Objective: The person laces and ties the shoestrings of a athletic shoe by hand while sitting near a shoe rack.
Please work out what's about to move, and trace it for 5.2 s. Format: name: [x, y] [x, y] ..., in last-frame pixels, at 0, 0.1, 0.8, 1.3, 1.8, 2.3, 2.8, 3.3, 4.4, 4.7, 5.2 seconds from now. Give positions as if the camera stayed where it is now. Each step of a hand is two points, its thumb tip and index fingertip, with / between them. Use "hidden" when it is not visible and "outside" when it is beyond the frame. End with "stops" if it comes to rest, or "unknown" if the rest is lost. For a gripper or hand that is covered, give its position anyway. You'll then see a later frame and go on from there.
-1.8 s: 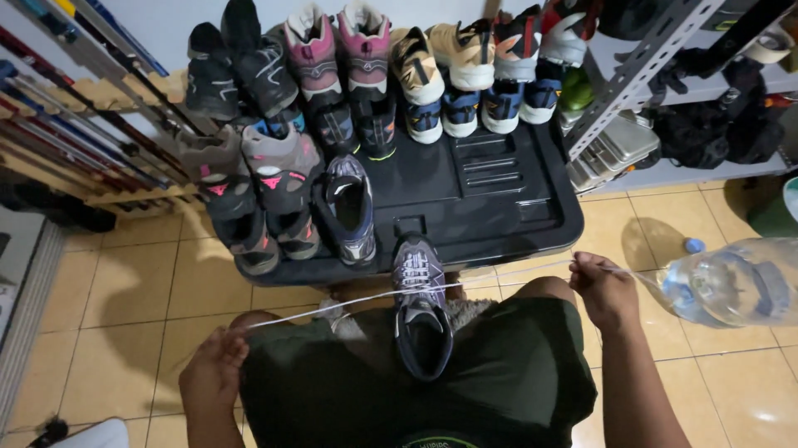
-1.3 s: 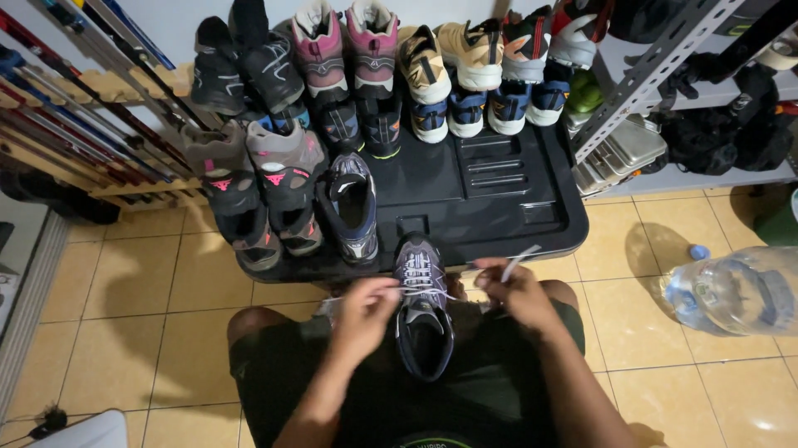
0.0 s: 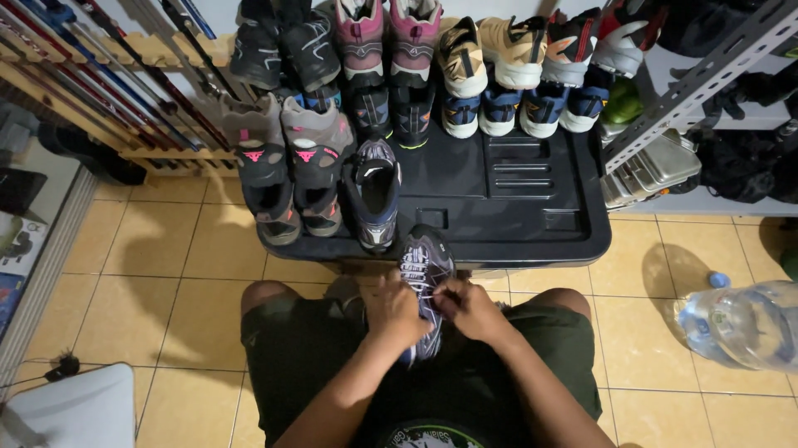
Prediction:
purple and grey athletic shoe: [424, 294] [422, 296] [410, 298] [410, 298] [415, 297] [419, 307] [418, 308] [420, 307] [418, 315] [416, 313] [413, 310]
pale lavender shoelace: [419, 279] [418, 280] [419, 277] [419, 274] [422, 270] [426, 268] [428, 276] [463, 294] [436, 282] [431, 278] [430, 275]
left hand: [433, 328]/[405, 291] [427, 316]/[402, 288] [428, 317]/[419, 300] [430, 316]/[422, 300] [430, 313]/[418, 299] [425, 307]/[418, 296] [431, 306]/[426, 299] [440, 305]/[431, 298] [415, 288]/[421, 288] [419, 289]/[416, 287] [438, 340]/[416, 299]
right hand: [433, 302]/[431, 298] [434, 297]/[429, 292] [435, 292]/[432, 295] [434, 289]/[432, 288] [429, 301]/[421, 294] [432, 307]/[419, 299] [453, 307]/[449, 313] [700, 325]/[706, 318] [467, 308]/[465, 303] [439, 291]/[433, 285] [445, 278]/[445, 284]

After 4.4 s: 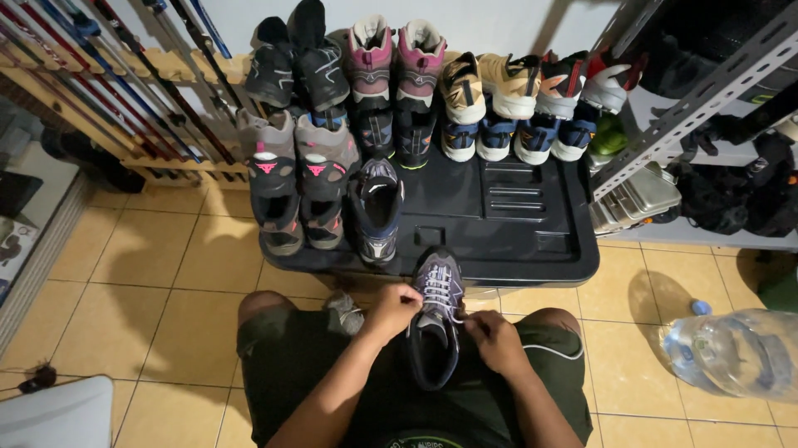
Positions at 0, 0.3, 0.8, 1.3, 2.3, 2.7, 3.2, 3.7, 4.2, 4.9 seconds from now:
pale lavender shoelace: [438, 296] [433, 292] [433, 289] [447, 305] [437, 319] [435, 320] [434, 321] [433, 320] [435, 324] [438, 327]
left hand: [418, 301]/[424, 302] [421, 302]/[418, 301] [441, 353]/[419, 312] [389, 331]/[409, 310] [394, 323]/[407, 322] [391, 331]/[411, 320] stops
right hand: [467, 323]/[465, 318] [441, 304]/[436, 299] [447, 292]/[447, 298] [615, 260]/[613, 246] [453, 311]/[444, 289] [438, 301]/[434, 304] [438, 302]/[432, 302] [437, 299]/[436, 302] [423, 306]/[410, 303] [421, 307]/[420, 313]

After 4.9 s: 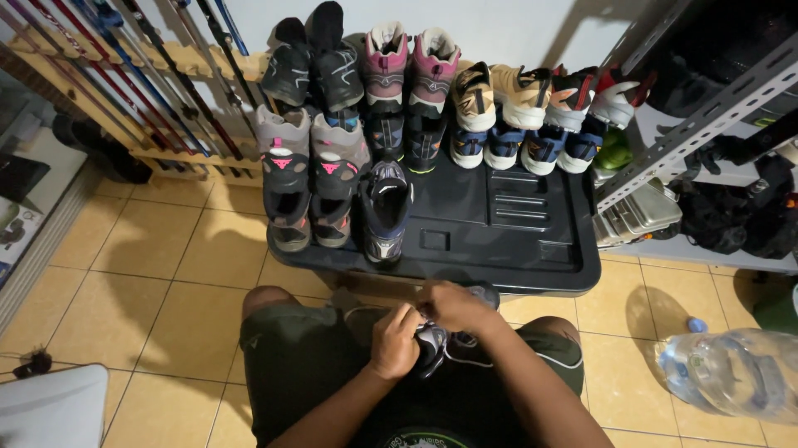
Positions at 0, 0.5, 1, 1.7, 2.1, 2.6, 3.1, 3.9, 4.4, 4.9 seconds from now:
purple and grey athletic shoe: [440, 331] [438, 322] [444, 317] [432, 311] [433, 311] [437, 316] stops
pale lavender shoelace: [444, 331] [443, 308] [456, 311] [439, 288] [438, 289] [442, 289] [447, 295] [444, 294] [447, 298] [443, 293]
left hand: [401, 332]/[419, 325] [399, 329]/[409, 317] [407, 327]/[418, 311] [410, 316]/[414, 299] [411, 320]/[414, 299] [424, 302]/[429, 288] [444, 298]/[438, 296] [451, 286]/[453, 280] [426, 317]/[442, 295] [432, 334]/[435, 323]
right hand: [428, 311]/[427, 316] [430, 298]/[425, 303] [735, 333]/[733, 342] [456, 326]/[455, 294] [455, 323]/[454, 317] [472, 303]/[469, 302] [463, 291]/[458, 285] [455, 303]/[456, 287] [468, 325]/[464, 312] [458, 341]/[456, 320]

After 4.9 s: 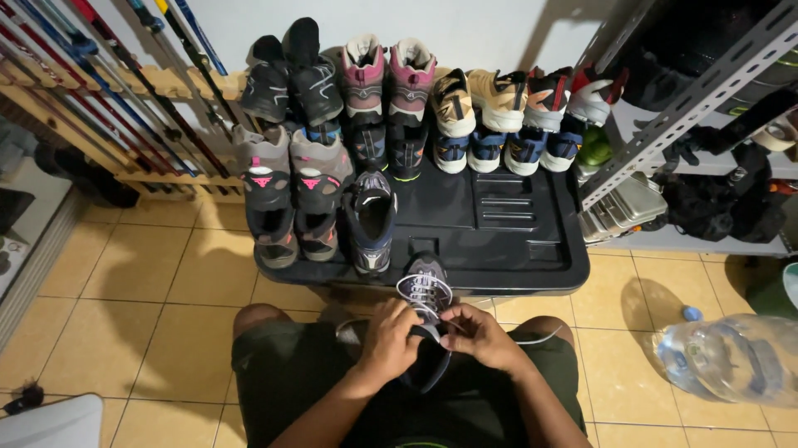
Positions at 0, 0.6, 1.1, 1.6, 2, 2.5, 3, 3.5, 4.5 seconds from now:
purple and grey athletic shoe: [425, 322] [423, 324] [424, 323] [416, 318] [407, 321] [410, 320] [412, 320] [414, 322] [419, 325]
pale lavender shoelace: [425, 295] [432, 299] [432, 302] [419, 300] [405, 296] [410, 296] [412, 296] [415, 295] [427, 305]
left hand: [416, 336]/[418, 326] [409, 304]/[430, 289] [410, 298]/[404, 299] [422, 351]/[407, 337] [398, 349]/[391, 324] [407, 353]/[402, 332] [407, 355]/[408, 333] [411, 353]/[411, 336] [443, 372]/[409, 334]
right hand: [442, 342]/[439, 321] [482, 324]/[475, 315] [621, 346]/[618, 347] [543, 311]/[549, 318] [439, 325]/[430, 321] [429, 329]/[422, 325] [422, 328]/[419, 329] [419, 341]/[419, 330] [656, 315]/[666, 316]

